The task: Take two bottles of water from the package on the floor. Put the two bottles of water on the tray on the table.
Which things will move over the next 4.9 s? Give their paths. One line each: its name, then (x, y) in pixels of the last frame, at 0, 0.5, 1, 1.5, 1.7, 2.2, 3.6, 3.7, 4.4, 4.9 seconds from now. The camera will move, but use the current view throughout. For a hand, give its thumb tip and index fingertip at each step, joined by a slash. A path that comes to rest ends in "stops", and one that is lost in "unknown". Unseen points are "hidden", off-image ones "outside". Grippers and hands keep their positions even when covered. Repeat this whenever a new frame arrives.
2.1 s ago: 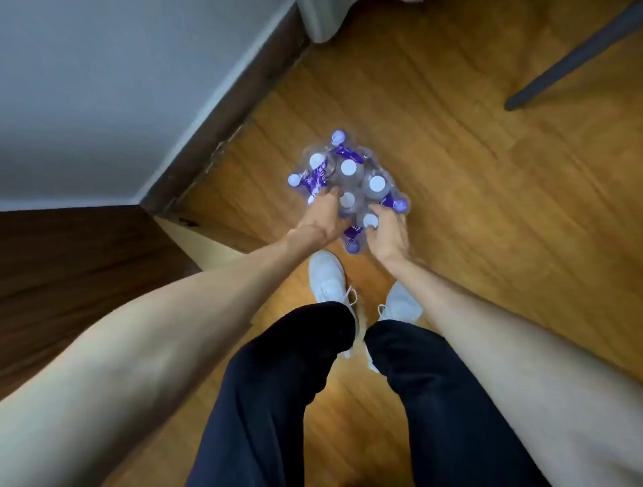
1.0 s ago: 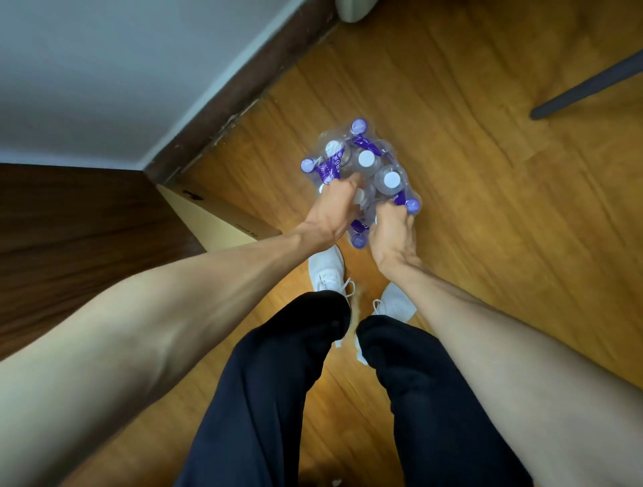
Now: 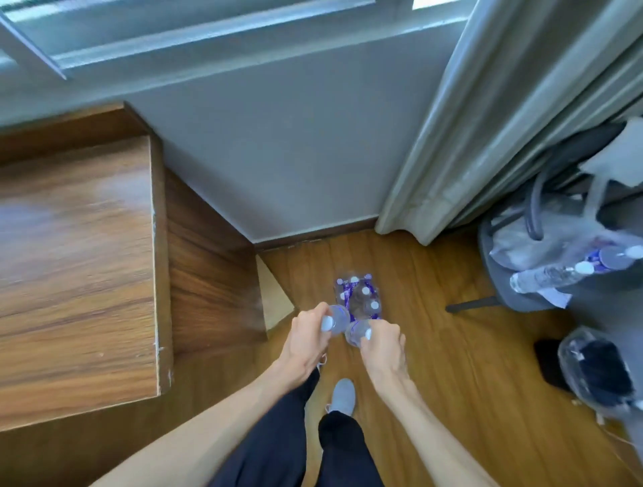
clear water bottle with white cap: (336, 320) (241, 421) outside outside outside outside outside outside outside outside
clear water bottle with white cap: (358, 333) (283, 394) outside outside outside outside outside outside outside outside
left hand: (322, 331)/(329, 323) (222, 452)/(220, 448) outside outside outside outside outside outside outside outside
right hand: (375, 340)/(363, 342) (278, 405)/(270, 397) outside outside outside outside outside outside outside outside

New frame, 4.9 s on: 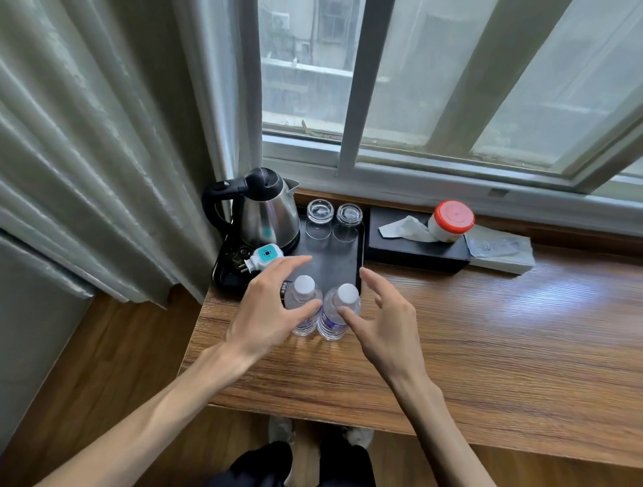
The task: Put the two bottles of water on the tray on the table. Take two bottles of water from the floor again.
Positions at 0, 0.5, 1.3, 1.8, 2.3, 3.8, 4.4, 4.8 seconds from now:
clear water bottle with white cap: hidden hidden hidden (619, 419) (619, 419) (601, 419) outside outside
clear water bottle with white cap: hidden hidden hidden (625, 436) (625, 436) (619, 429) outside outside
left hand: (321, 303)/(312, 256) (550, 372)/(552, 318) outside outside outside (605, 424)/(607, 411) outside outside
right hand: (339, 309)/(362, 267) (598, 391)/(628, 357) outside outside outside (614, 428)/(624, 427) outside outside

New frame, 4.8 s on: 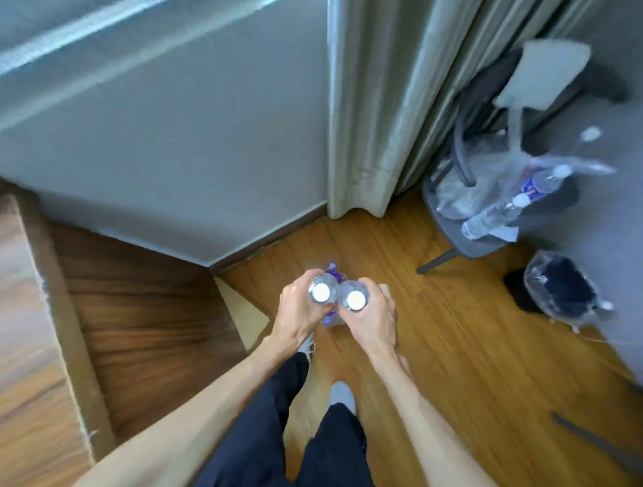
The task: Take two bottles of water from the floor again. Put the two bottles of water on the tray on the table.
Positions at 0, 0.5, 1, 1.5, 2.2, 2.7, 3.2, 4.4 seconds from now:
clear water bottle with white cap: (323, 290) (209, 480) outside outside hidden hidden outside outside
clear water bottle with white cap: (354, 296) (274, 470) outside hidden hidden hidden outside outside
left hand: (340, 301)/(328, 278) outside/(217, 449) outside outside unknown
right hand: (342, 309)/(354, 286) outside/(266, 442) outside unknown

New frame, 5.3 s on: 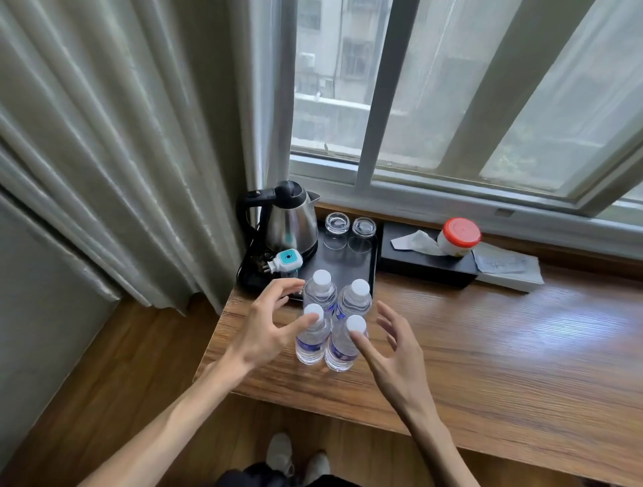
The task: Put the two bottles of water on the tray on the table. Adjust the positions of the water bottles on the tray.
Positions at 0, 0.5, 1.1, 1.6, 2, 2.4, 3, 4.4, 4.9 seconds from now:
clear water bottle with white cap: (311, 334) (311, 334) (301, 333) (264, 267) (312, 224) (339, 230) stops
clear water bottle with white cap: (346, 342) (346, 342) (354, 348) (406, 319) (398, 256) (368, 243) stops
left hand: (316, 315)/(306, 283) (304, 341)/(300, 305) (317, 351)/(302, 314) (277, 288)/(264, 253) (328, 236)/(312, 208) (354, 234)/(340, 214) (350, 236)/(334, 221) (277, 286)/(288, 260) (335, 329)/(320, 291)
right hand: (354, 334)/(375, 302) (340, 359)/(365, 318) (336, 359)/(359, 334) (384, 330)/(408, 305) (383, 259)/(404, 240) (357, 239)/(374, 222) (353, 235)/(369, 219) (388, 318)/(385, 290) (324, 327)/(353, 297)

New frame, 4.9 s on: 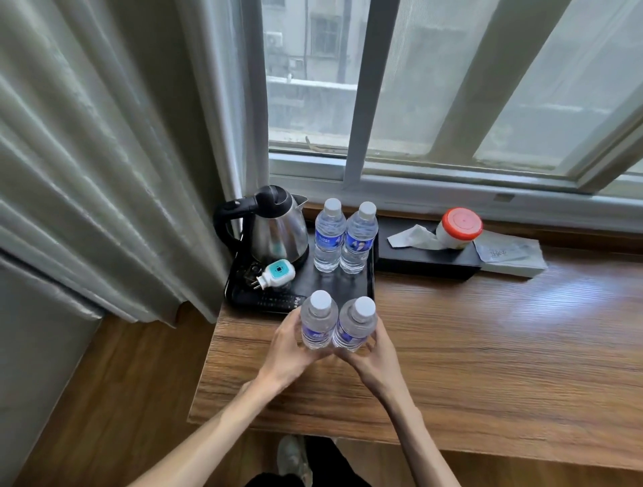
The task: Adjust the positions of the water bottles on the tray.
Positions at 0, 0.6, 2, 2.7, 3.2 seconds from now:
clear water bottle with white cap: (318, 320) (323, 312) (325, 259) stops
clear water bottle with white cap: (355, 324) (364, 311) (356, 265) stops
left hand: (340, 351)/(318, 307) (339, 334)/(323, 302) (339, 277)/(319, 253) stops
right hand: (328, 350)/(356, 310) (342, 331)/(361, 302) (346, 286)/(362, 264) stops

